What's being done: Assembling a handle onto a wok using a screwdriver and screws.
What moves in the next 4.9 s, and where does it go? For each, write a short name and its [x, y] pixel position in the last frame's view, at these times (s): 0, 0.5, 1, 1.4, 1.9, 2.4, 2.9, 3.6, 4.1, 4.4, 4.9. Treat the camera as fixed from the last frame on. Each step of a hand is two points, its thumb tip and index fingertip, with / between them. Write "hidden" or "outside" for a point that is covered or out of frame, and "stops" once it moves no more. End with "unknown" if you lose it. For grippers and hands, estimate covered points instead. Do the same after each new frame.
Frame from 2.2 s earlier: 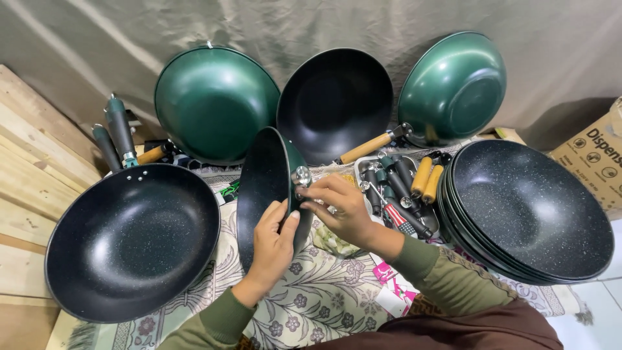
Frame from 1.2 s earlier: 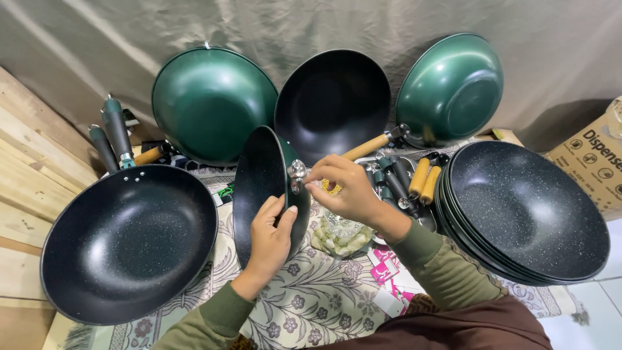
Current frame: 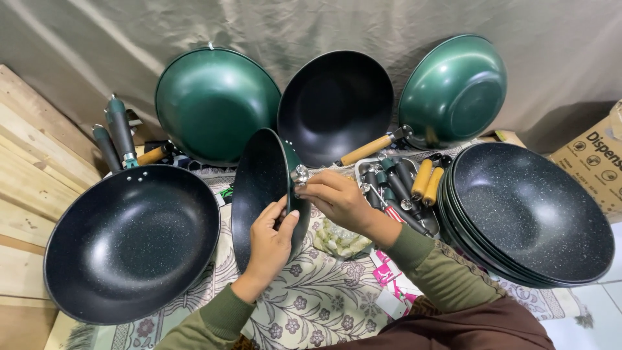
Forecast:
right hand: [300, 192]/[299, 191] [302, 192]/[299, 191] [305, 194]/[300, 193] [303, 195]/[303, 191] [306, 196]/[302, 195] [304, 196]/[305, 193] [300, 197]/[301, 192] [301, 197]/[300, 191] [302, 195]/[300, 193] [302, 197]/[304, 193] [345, 198]/[342, 192]

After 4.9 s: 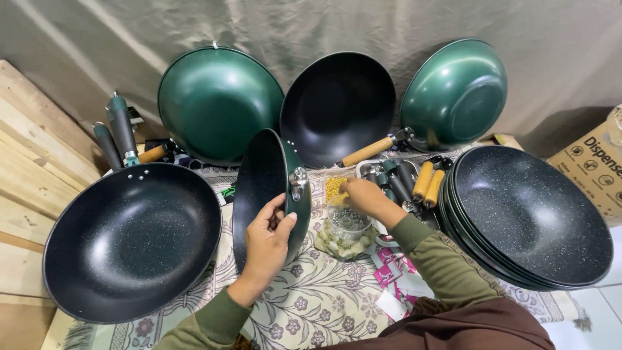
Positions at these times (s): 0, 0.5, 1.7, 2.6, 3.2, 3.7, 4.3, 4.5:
small clear plastic tub of fasteners: [349, 220] [325, 209] [306, 171] stops
right hand: [347, 200]/[344, 194] [335, 189]/[335, 189] [319, 186]/[325, 181] [295, 196]/[294, 194] [297, 196]/[296, 196] [294, 194]/[292, 194] [295, 196]/[295, 192] [294, 195]/[299, 194]

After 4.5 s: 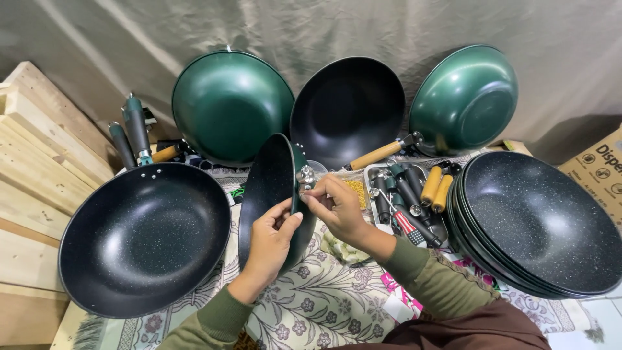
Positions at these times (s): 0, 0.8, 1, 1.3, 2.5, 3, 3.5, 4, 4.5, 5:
green wok with black speckled interior and handle bracket: [275, 201] [275, 200] [274, 199] [272, 202] [275, 204] [277, 207] [274, 208] [291, 233] [313, 243] [316, 265]
left hand: [302, 216]/[300, 201] [299, 216]/[296, 199] [300, 216]/[296, 200] [301, 217]/[297, 200] [307, 217]/[306, 207] [312, 218]/[311, 203] [318, 211]/[313, 197] [339, 192]/[331, 183] [306, 184]/[297, 158] [279, 202]/[275, 197]
right hand: [304, 195]/[308, 194] [303, 195]/[303, 192] [303, 196]/[305, 193] [303, 193]/[308, 195] [305, 199]/[309, 195] [316, 197]/[317, 196] [321, 189]/[317, 190] [315, 253]/[337, 173] [366, 203]/[335, 170] [339, 199]/[325, 184]

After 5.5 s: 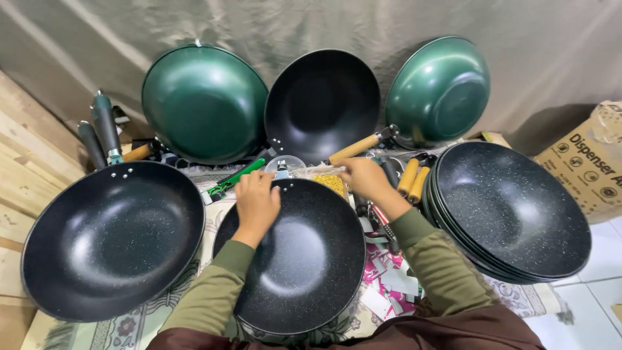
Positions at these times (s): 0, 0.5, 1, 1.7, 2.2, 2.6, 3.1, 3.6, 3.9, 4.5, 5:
screwdriver with American flag handle: [380, 216] [369, 196] [358, 176] [281, 216] [281, 216] [280, 217] [282, 218] [283, 216] stops
left hand: [277, 190]/[274, 178] [386, 182]/[366, 179] [369, 182]/[353, 182] [295, 214]/[289, 213] [298, 216]/[285, 217] [297, 217]/[286, 217] [292, 238]/[272, 214] [290, 228]/[280, 217] [288, 220]/[278, 212] [289, 228]/[277, 214] [292, 230]/[277, 216]
right hand: [341, 175]/[337, 167] [372, 201]/[378, 199] [363, 189]/[371, 181] [282, 218]/[283, 207] [278, 220]/[279, 208] [278, 218]/[279, 207] [280, 211]/[281, 210] [279, 216]/[285, 227] stops

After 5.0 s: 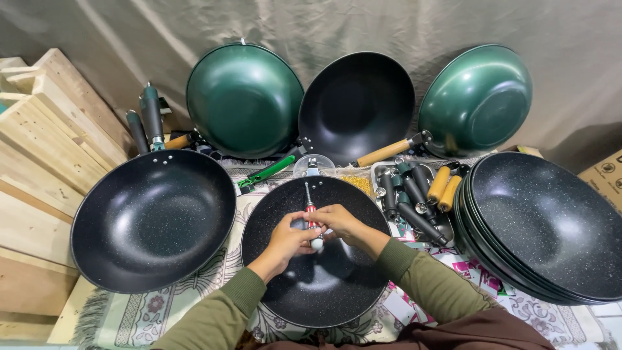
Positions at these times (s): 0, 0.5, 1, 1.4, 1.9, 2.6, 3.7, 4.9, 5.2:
left hand: [317, 230]/[302, 215] [318, 238]/[309, 219] [319, 237]/[311, 218] [323, 236]/[306, 216] [328, 234]/[310, 219] [325, 231]/[312, 217] [325, 234]/[311, 218] [323, 238]/[316, 217] [322, 240]/[316, 217]

